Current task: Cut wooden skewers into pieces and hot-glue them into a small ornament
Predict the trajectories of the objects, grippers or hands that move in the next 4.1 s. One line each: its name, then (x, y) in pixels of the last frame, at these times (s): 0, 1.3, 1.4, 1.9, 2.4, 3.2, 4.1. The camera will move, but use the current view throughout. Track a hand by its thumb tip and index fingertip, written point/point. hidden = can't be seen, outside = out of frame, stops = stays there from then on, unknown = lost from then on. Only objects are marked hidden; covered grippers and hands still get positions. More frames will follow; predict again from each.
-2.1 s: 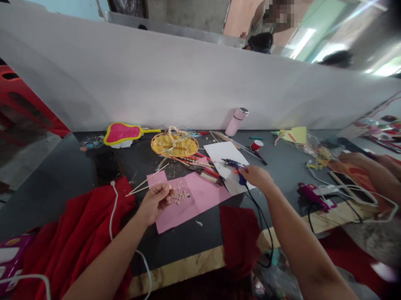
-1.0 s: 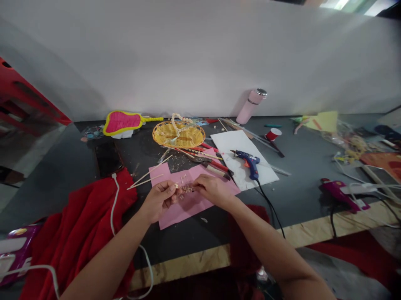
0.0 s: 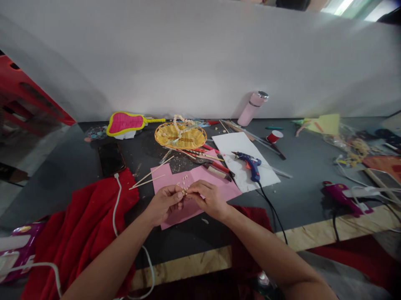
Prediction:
left hand: (184, 194)/(184, 196) (186, 200)/(184, 204) (185, 201)/(183, 205) (186, 202)/(183, 207) (185, 197)/(185, 198) (185, 196)/(185, 198) (182, 190)/(187, 192)
right hand: (189, 194)/(186, 194) (187, 204)/(181, 198) (186, 205)/(181, 199) (186, 205)/(181, 200) (187, 201)/(183, 195) (187, 201)/(183, 194) (190, 197)/(186, 190)

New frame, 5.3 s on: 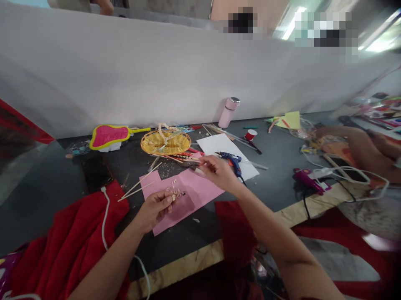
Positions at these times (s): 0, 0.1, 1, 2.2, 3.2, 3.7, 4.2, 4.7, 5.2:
blue hot glue gun: (232, 159) (234, 159) (248, 155) (192, 183) stops
small wooden ornament: (174, 197) (173, 197) (172, 197) (164, 188) stops
left hand: (174, 198)/(175, 199) (173, 198)/(174, 200) (171, 197)/(173, 199) (163, 188)/(161, 191) stops
right hand: (203, 168)/(200, 161) (218, 160)/(216, 156) (247, 155)/(242, 161) (196, 191)/(194, 200) stops

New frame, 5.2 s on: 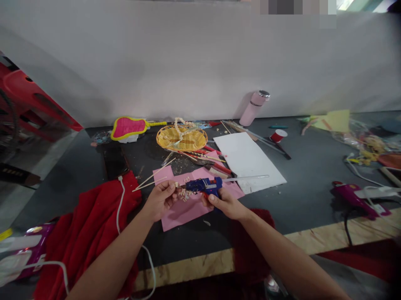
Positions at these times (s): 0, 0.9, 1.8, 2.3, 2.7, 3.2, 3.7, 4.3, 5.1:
blue hot glue gun: (207, 187) (256, 161) stops
small wooden ornament: (177, 184) (178, 186) (178, 186) (180, 188) (183, 192) (184, 193) (184, 194) stops
left hand: (176, 186)/(176, 188) (176, 187)/(177, 189) (177, 188)/(176, 191) (179, 188)/(179, 192) (183, 193)/(183, 196) (184, 193)/(184, 196) (184, 194)/(183, 198) (185, 196)/(184, 200) (186, 195)/(187, 200)
right hand: (211, 196)/(206, 203) (256, 159)/(256, 170) (198, 191)/(197, 190) (195, 190)/(191, 190) (190, 195)/(185, 195) (192, 195)/(187, 195) (191, 197)/(186, 197) (187, 203)/(184, 192) (186, 202)/(186, 195)

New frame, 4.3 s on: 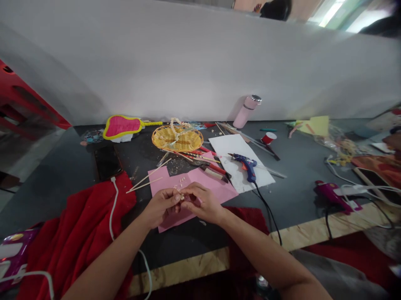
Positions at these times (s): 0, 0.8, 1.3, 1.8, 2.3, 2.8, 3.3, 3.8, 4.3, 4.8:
blue hot glue gun: (247, 163) (247, 163) (247, 163) (247, 163) (247, 163) (247, 163) (247, 163) (247, 163) (247, 162) (263, 158)
small wooden ornament: (182, 197) (183, 197) (183, 197) (182, 194) (179, 193) (176, 191) stops
left hand: (182, 196)/(180, 200) (183, 196)/(183, 201) (182, 196)/(182, 201) (181, 193)/(181, 198) (178, 192)/(179, 197) (176, 190)/(176, 194) stops
right hand: (183, 204)/(180, 193) (183, 203)/(182, 195) (185, 201)/(182, 195) (185, 201)/(181, 191) (189, 193)/(183, 194) (201, 181)/(199, 188) (199, 180)/(193, 179) (225, 173)/(221, 173) (248, 167)/(253, 171) (263, 160)/(254, 161)

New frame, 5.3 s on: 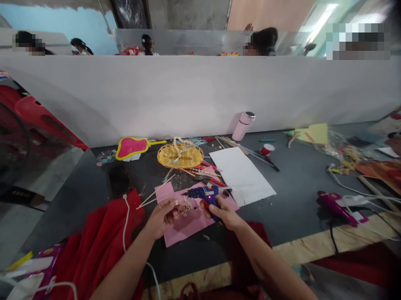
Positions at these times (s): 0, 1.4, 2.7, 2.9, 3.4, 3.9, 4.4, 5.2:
blue hot glue gun: (206, 195) (203, 199) (218, 191) (245, 175) (254, 176) (249, 178) stops
right hand: (210, 206)/(205, 203) (209, 208)/(203, 209) (225, 192)/(214, 196) (251, 177)/(240, 181) (253, 177)/(256, 186) (251, 179)/(257, 186) (199, 198)/(195, 196) (194, 206)/(190, 206)

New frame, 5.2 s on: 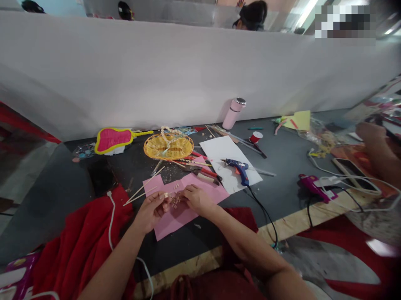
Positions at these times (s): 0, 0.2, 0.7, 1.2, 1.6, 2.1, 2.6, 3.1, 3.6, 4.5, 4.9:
small wooden ornament: (166, 195) (167, 197) (171, 200) (172, 201) stops
left hand: (165, 196)/(167, 198) (167, 197)/(168, 199) (171, 200)/(173, 204) (172, 201)/(173, 204) (172, 201)/(173, 204) (172, 203)/(174, 203) (173, 204)/(176, 204) (173, 202)/(175, 203) (173, 202)/(177, 202) (174, 204)/(176, 205) (173, 206)/(174, 207)
right hand: (184, 198)/(180, 198) (186, 194)/(182, 195) (179, 201)/(175, 203) (178, 202)/(174, 204) (177, 202)/(175, 204) (175, 205)/(169, 200) (176, 206)/(171, 200) (176, 205)/(169, 199) (177, 204)/(171, 198) (177, 205)/(171, 201) (175, 207)/(169, 204)

